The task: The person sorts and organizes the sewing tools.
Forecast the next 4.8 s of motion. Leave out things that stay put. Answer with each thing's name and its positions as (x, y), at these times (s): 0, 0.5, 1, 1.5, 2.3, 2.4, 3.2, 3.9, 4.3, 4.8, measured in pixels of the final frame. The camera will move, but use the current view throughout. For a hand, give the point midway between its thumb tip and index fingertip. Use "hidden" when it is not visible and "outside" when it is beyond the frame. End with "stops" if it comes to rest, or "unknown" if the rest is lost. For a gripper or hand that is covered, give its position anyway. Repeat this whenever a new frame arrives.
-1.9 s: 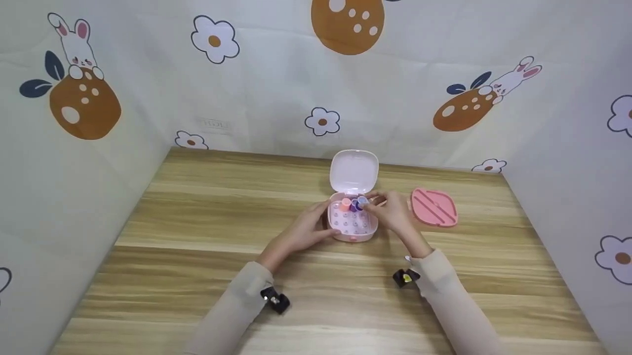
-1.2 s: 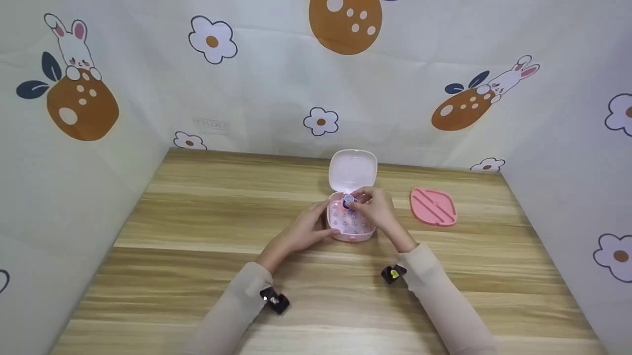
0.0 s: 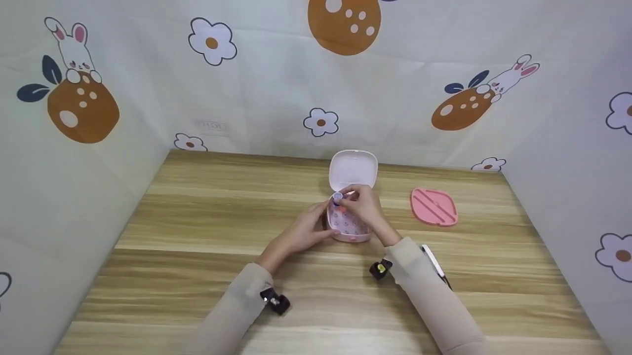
right hand: (334, 201) (334, 203) (333, 205) (333, 206) (335, 207) (336, 208) (336, 208) (340, 205) (347, 207) (356, 208)

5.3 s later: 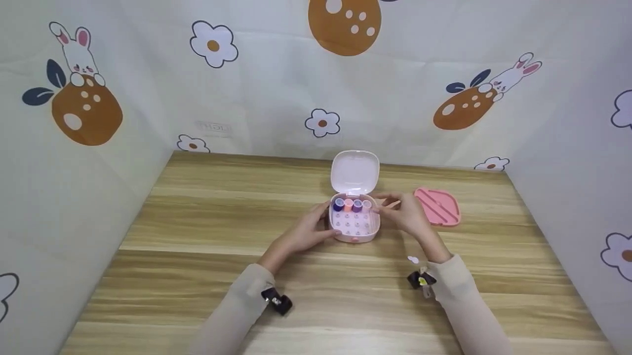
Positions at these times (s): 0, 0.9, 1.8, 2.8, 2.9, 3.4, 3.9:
right hand: (373, 206) (405, 203) (430, 206) (437, 211) stops

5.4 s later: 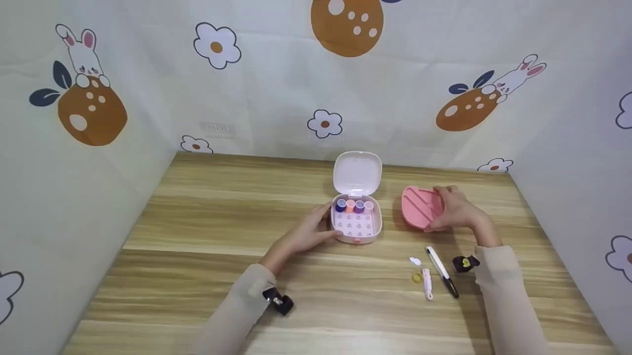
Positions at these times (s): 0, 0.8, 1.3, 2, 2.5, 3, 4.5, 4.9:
pink insert tray: (424, 208) (405, 211) (395, 210) (378, 211) (364, 213) (356, 213) stops
right hand: (425, 212) (408, 214) (398, 215) (382, 215) (369, 216) (362, 216) (359, 215) (366, 216)

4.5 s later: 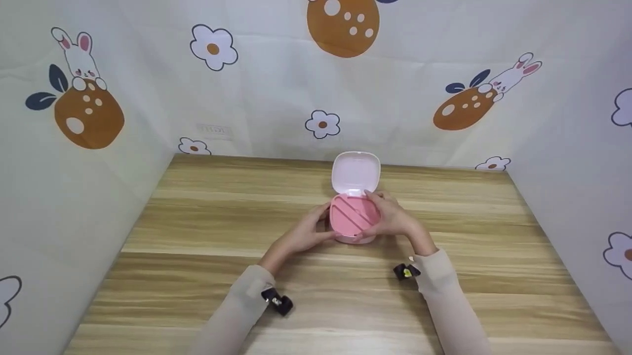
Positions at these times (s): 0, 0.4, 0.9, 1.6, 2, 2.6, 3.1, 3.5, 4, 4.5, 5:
right hand: (358, 215) (365, 215) (377, 213) (395, 231) (408, 243) (419, 260) (422, 270) (421, 275) (417, 279) (418, 282) (422, 278)

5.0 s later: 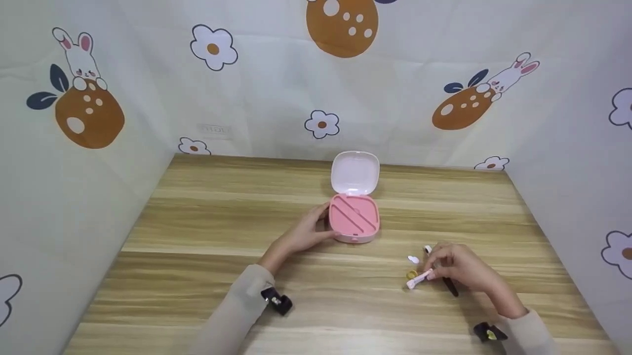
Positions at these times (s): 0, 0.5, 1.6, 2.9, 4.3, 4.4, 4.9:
pale pink thread snips: (420, 279) (412, 266) (388, 239) (369, 222) (351, 216) stops
right hand: (421, 277) (416, 265) (394, 242) (374, 225) (357, 219) stops

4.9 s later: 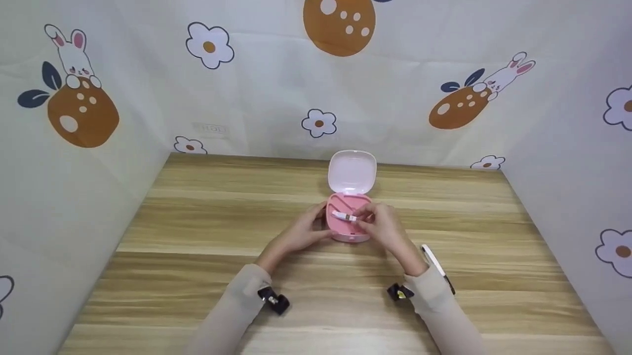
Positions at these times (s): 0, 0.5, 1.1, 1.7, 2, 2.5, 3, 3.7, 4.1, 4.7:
right hand: (352, 223) (352, 228) (353, 226) (367, 222) (369, 227) (377, 238) (388, 251) (400, 273) (412, 276) (406, 279)

